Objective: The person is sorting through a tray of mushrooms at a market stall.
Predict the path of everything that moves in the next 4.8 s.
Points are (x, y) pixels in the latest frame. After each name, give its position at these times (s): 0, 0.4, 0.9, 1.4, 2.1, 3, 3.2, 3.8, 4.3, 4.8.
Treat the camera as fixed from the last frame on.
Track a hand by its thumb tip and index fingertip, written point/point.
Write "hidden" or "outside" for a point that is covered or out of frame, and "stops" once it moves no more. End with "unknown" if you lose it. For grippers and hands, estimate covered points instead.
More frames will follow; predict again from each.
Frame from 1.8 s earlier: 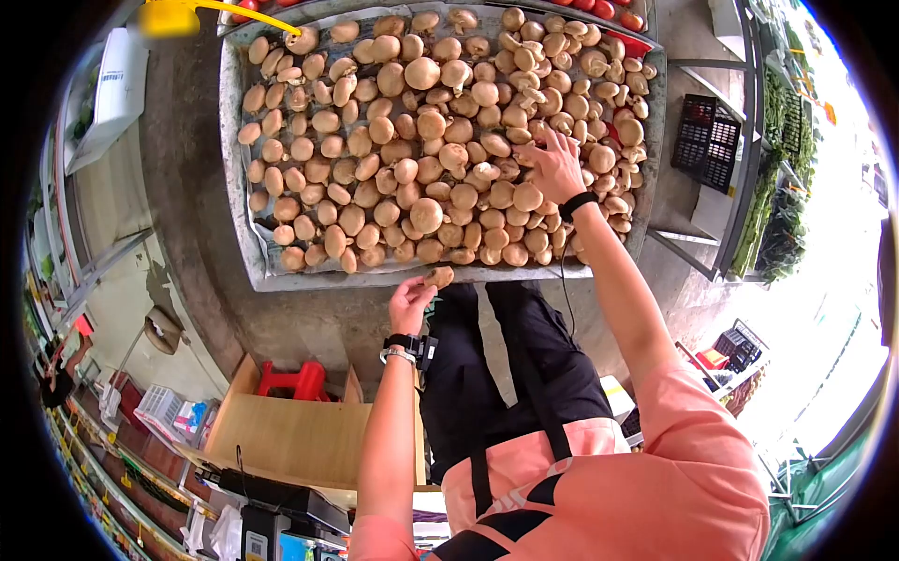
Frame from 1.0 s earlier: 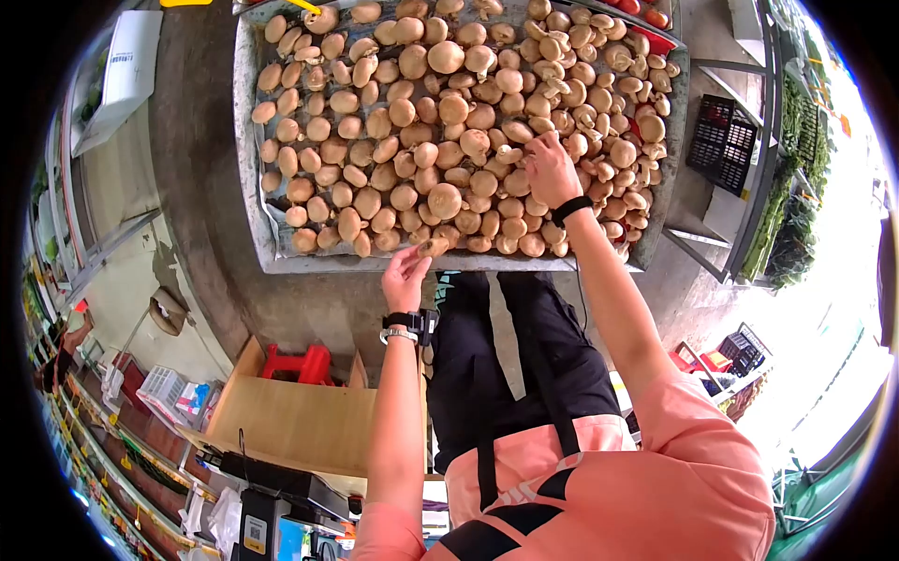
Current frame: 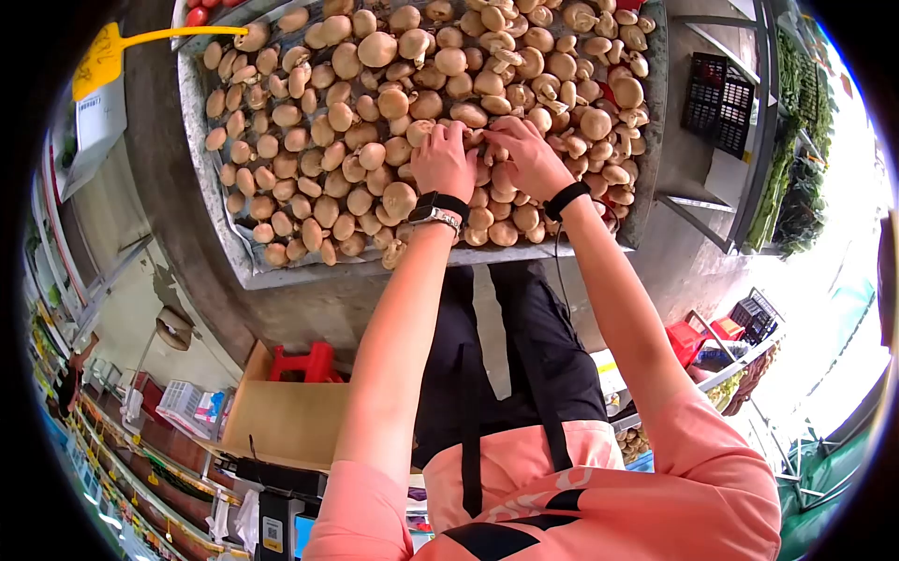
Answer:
left hand: (473, 149)/(461, 130) (476, 153)/(469, 133) (474, 146)/(465, 133) (473, 146)/(462, 127) (466, 150)/(470, 132) (370, 249)/(357, 240) (370, 246)/(357, 240) (382, 247)/(372, 241) (393, 251)/(376, 246) (416, 254)/(378, 246)
right hand: (509, 163)/(487, 134) (513, 152)/(493, 131) (510, 152)/(507, 136) (518, 149)/(517, 135) (506, 152)/(500, 132) (555, 109)/(551, 86) (562, 112)/(560, 87) (558, 136)/(554, 107) (536, 158)/(545, 129) (490, 193)/(492, 165)

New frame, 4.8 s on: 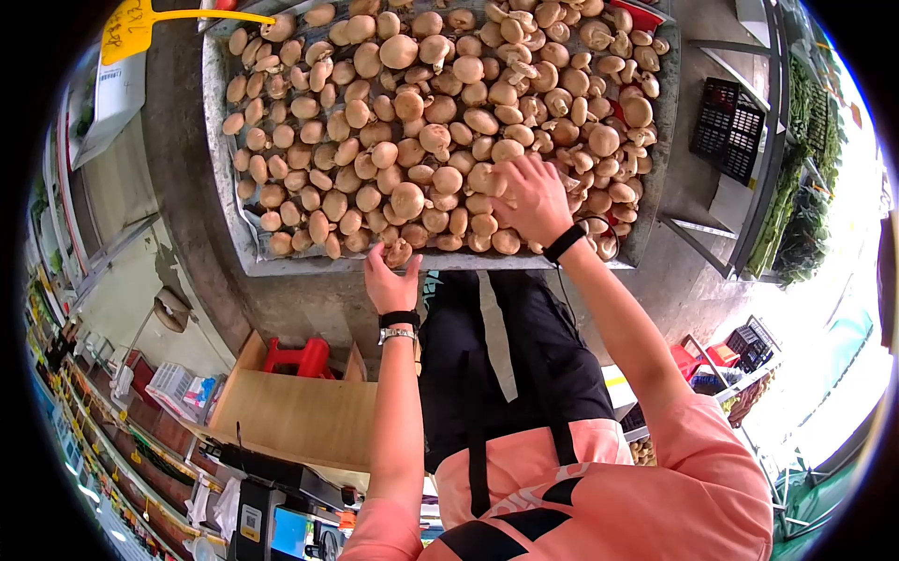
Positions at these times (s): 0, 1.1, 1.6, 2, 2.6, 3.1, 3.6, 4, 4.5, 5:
small brown mushroom: (398, 252) (391, 249) (385, 245) (408, 234) (385, 244) stops
left hand: (420, 255)/(383, 244) (406, 260)/(379, 249) (400, 256)/(375, 231) (423, 244)/(397, 216) (403, 248)/(377, 232) stops
right hand: (496, 200)/(500, 172) (551, 143)/(550, 120) (538, 119)/(523, 101) (541, 125)/(533, 94) (539, 121)/(539, 108) (543, 124)/(531, 101) (542, 116)/(527, 90) (556, 102)/(551, 77) (557, 105)/(567, 92) (562, 126)/(561, 98)

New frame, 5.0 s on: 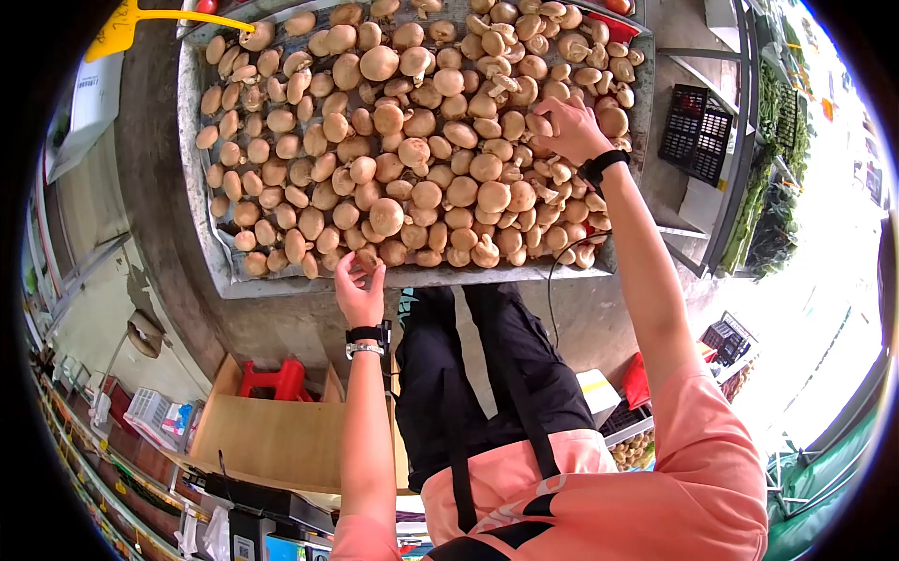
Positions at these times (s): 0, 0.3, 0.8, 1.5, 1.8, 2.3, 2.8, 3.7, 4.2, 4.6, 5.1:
left hand: (383, 266)/(353, 253) (383, 266)/(352, 252) (384, 265)/(352, 252) (383, 266)/(352, 252) (383, 266)/(351, 252) (383, 265)/(352, 251) (384, 265)/(352, 252) (383, 266)/(354, 254) (478, 130)/(474, 96) (486, 121)/(480, 98) (492, 116)/(478, 99)
right hand: (541, 138)/(540, 111) (540, 133)/(544, 103) (535, 135)/(533, 102) (522, 106)/(526, 73) (519, 104)/(521, 72) (528, 103)/(525, 76) (517, 106)/(511, 76) (512, 107)/(510, 85) (495, 105)/(498, 79) (503, 93)/(504, 81) (513, 113)/(499, 81)

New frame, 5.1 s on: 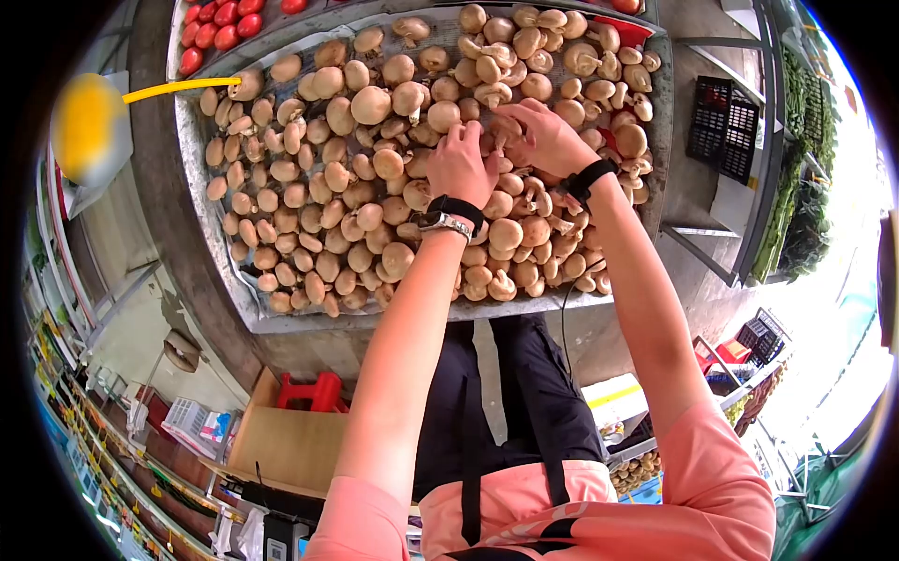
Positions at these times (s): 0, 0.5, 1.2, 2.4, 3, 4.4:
left hand: (496, 150)/(478, 134) (499, 150)/(474, 132) (499, 153)/(478, 126) (503, 167)/(492, 128) (502, 169)/(491, 129) (508, 176)/(495, 144)
right hand: (518, 145)/(500, 111) (508, 139)/(519, 120) (516, 133)/(517, 127) (486, 98)/(502, 86) (502, 103)/(502, 87) (570, 95)/(572, 75)

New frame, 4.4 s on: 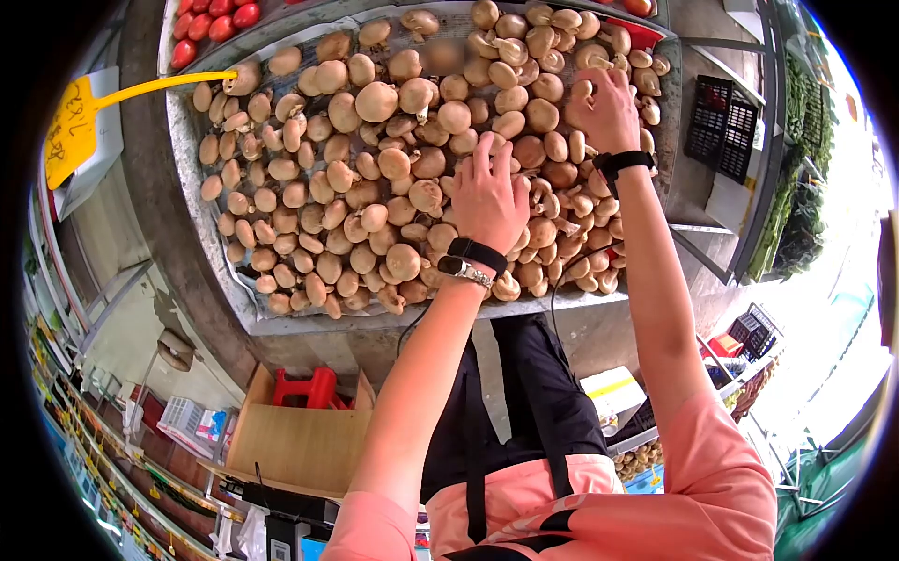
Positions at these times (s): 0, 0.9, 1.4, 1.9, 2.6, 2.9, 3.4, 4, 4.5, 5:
left hand: (519, 179)/(508, 147) (512, 193)/(504, 165) (510, 206)/(504, 179) (410, 302)/(404, 285) (384, 316)/(371, 303) (383, 319)/(371, 307) (392, 323)/(379, 311) (399, 321)/(385, 308) (395, 318)/(376, 307) (335, 327)/(346, 326)
right hand: (581, 98)/(585, 77) (592, 108)/(595, 91) (605, 118)/(599, 101) (611, 122)/(601, 115) (606, 114)/(600, 101) (589, 104)/(578, 84) (595, 104)/(576, 79) (610, 113)/(620, 91) (604, 114)/(622, 93) (584, 122)/(594, 107)

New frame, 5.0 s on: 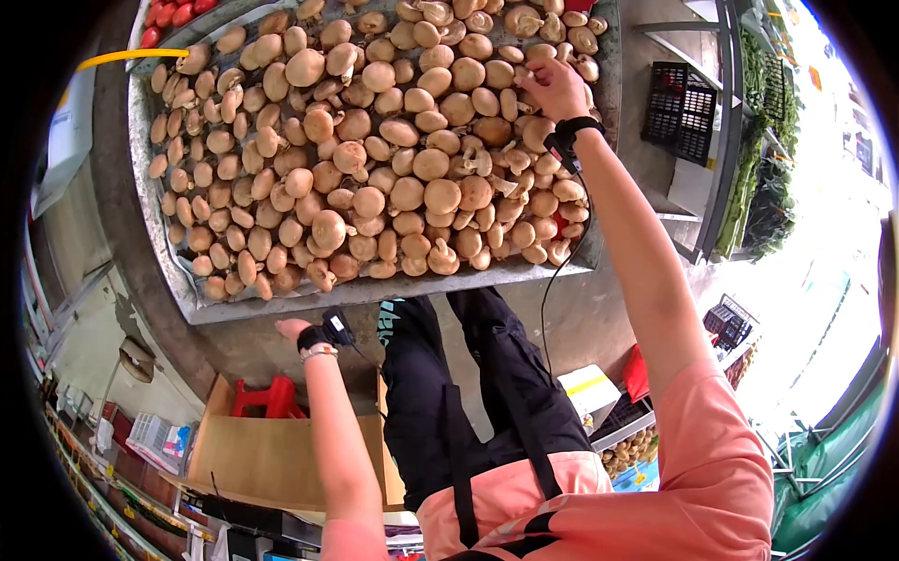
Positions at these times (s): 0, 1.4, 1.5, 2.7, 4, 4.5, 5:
large round brown mushroom: hidden (580, 99) (580, 99) (580, 99) (632, 131) (481, 204) (353, 266)
left hand: (276, 319)/(290, 321) (450, 349)/(452, 339) (455, 360)/(457, 350) (636, 221)/(630, 216) (641, 153)/(617, 149) (491, 223)/(483, 226) (357, 283)/(366, 281)
right hand: (516, 80)/(528, 66) (646, 252)/(646, 243) (643, 273)/(641, 264) (672, 125)/(670, 101) (646, 148)/(643, 98) (612, 107)/(602, 81) (571, 70)/(558, 43)

